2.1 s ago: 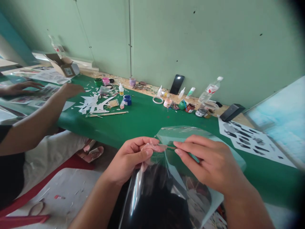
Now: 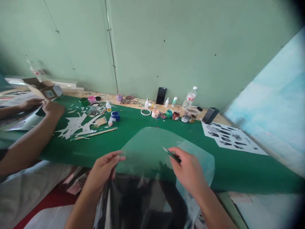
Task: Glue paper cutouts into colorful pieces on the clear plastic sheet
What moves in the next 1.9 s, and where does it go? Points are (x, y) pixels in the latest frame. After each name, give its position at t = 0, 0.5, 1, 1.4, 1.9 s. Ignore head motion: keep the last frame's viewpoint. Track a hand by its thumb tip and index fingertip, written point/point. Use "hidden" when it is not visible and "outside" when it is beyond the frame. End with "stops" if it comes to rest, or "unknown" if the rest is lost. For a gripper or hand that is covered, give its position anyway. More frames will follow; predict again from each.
clear plastic sheet: (152, 181) (147, 170) (161, 168) (166, 165) (167, 164)
green craft knife: (174, 157) (219, 198) (241, 186) (216, 177) (174, 134)
right hand: (172, 156)/(167, 153) (212, 187)/(204, 183) (219, 175)/(221, 172) (213, 175)/(215, 173) (175, 133)/(172, 130)

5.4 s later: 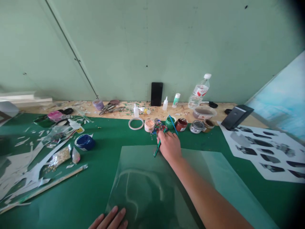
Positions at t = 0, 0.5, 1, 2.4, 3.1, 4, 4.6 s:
green craft knife: (158, 148) (156, 150) (151, 161) (146, 161) (152, 151) (146, 136) (146, 136)
white-backed paper cutout: (160, 127) (159, 127) (138, 156) (139, 160) (142, 162) stops
small glue bottle with yellow label: (136, 111) (136, 111) (136, 111) (136, 111) (136, 111) (134, 111) (123, 124)
right hand: (160, 137)/(160, 137) (160, 138)/(160, 138) (149, 152)/(151, 152) (141, 159)/(139, 157) (152, 147)/(152, 141) (134, 110)/(138, 106) (118, 118)/(124, 118)

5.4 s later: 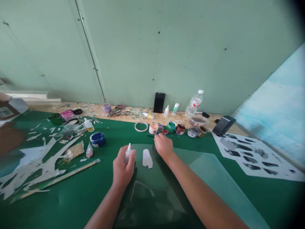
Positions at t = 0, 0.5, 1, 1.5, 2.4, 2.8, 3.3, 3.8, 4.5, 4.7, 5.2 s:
green craft knife: (160, 136) (157, 138) (163, 142) (169, 144) (167, 146) (165, 148) (164, 148) (163, 148) (163, 149) (163, 147) (167, 144)
small glue bottle with yellow label: (128, 153) (129, 152) (127, 157) (143, 145) (156, 146) (156, 146) (155, 146) (155, 147) (155, 147) (155, 145) (151, 144)
left hand: (134, 151)/(132, 148) (134, 150)/(134, 150) (130, 150)/(132, 159) (144, 138)/(148, 142) (158, 143)/(161, 149) (158, 144)/(162, 148) (158, 145)/(161, 152) (158, 146)/(159, 152) (157, 145)/(158, 152) (157, 144)/(158, 152) (152, 141)/(155, 146)
right hand: (155, 138)/(155, 139) (157, 139)/(157, 138) (160, 147)/(161, 146) (166, 144)/(163, 138) (167, 147)/(163, 139) (165, 149)/(162, 142) (165, 150)/(162, 142) (165, 150)/(162, 143) (165, 150)/(161, 143) (169, 145)/(165, 140) (167, 144)/(163, 139)

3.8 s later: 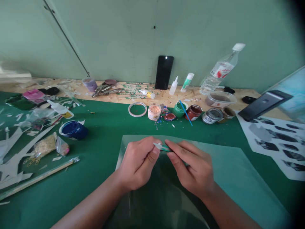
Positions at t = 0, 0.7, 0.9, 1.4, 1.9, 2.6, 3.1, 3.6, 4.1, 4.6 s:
green craft knife: (167, 149) (168, 151) (167, 148) (174, 140) (166, 130) hidden hidden hidden hidden hidden
small glue bottle with yellow label: (153, 148) (153, 150) (153, 147) (145, 146) (146, 142) hidden hidden hidden hidden hidden
left hand: (158, 150)/(159, 158) (157, 149)/(158, 158) (156, 148)/(157, 159) (147, 142)/(152, 150) (147, 137)/(154, 146) unknown
right hand: (171, 154)/(165, 142) (171, 154)/(165, 144) (178, 146)/(171, 138) (173, 142)/(168, 134) (165, 133)/(161, 129) unknown

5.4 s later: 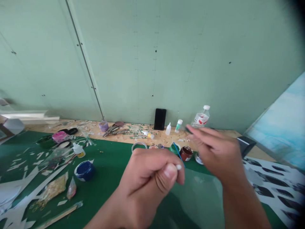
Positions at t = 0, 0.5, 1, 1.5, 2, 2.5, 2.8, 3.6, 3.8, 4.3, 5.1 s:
green craft knife: (192, 132) (178, 152) (177, 151) (177, 152) (177, 152) (175, 153) (175, 150) (242, 136) (213, 141) (181, 152) (172, 141)
small glue bottle with yellow label: (175, 170) (162, 153) (162, 153) (162, 153) (162, 153) (161, 153) (161, 151) (128, 144) (147, 149) (160, 161) (158, 176)
left hand: (171, 156)/(177, 175) (167, 147)/(174, 159) (166, 147)/(174, 156) (166, 148)/(175, 159) (167, 150)/(176, 160) (165, 148)/(172, 160) (163, 148)/(169, 158) (134, 132)/(143, 140) (146, 136)/(154, 146) (165, 158)/(177, 168) (161, 175)/(174, 180)
right hand: (198, 139)/(190, 128) (184, 158)/(172, 143) (184, 158)/(173, 144) (184, 158)/(172, 143) (183, 158)/(171, 144) (182, 157)/(169, 142) (182, 155)/(170, 141) (221, 131)/(216, 120) (207, 136)/(201, 124) (183, 157)/(175, 144) (169, 140)/(165, 137)

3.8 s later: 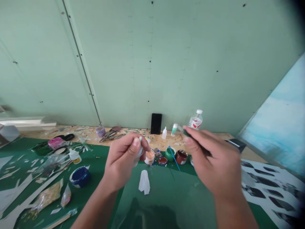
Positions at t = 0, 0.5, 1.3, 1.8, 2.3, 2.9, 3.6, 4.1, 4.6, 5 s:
green craft knife: (196, 142) (168, 153) (165, 144) (153, 163) (151, 168) (155, 171) (155, 171) (155, 171) hidden hidden
small glue bottle with yellow label: (139, 151) (148, 160) (146, 173) (117, 143) (117, 144) (142, 157) (151, 143) (159, 152) (159, 152) (161, 160)
left hand: (138, 139)/(146, 148) (152, 158)/(163, 166) (148, 171)/(159, 177) (106, 122)/(114, 128) (111, 122)/(116, 127) (145, 133)/(147, 133) (158, 151)/(161, 141) (166, 164)/(163, 159) (170, 171)/(167, 166) (175, 187)/(165, 171)
right hand: (192, 138)/(186, 127) (170, 157)/(162, 145) (162, 143)/(159, 140) (154, 166)/(152, 165) (152, 169)/(151, 167) (149, 151)/(148, 158) (157, 146)/(157, 145) (154, 148)/(157, 153) (153, 151)/(157, 159) (162, 159)/(155, 143)

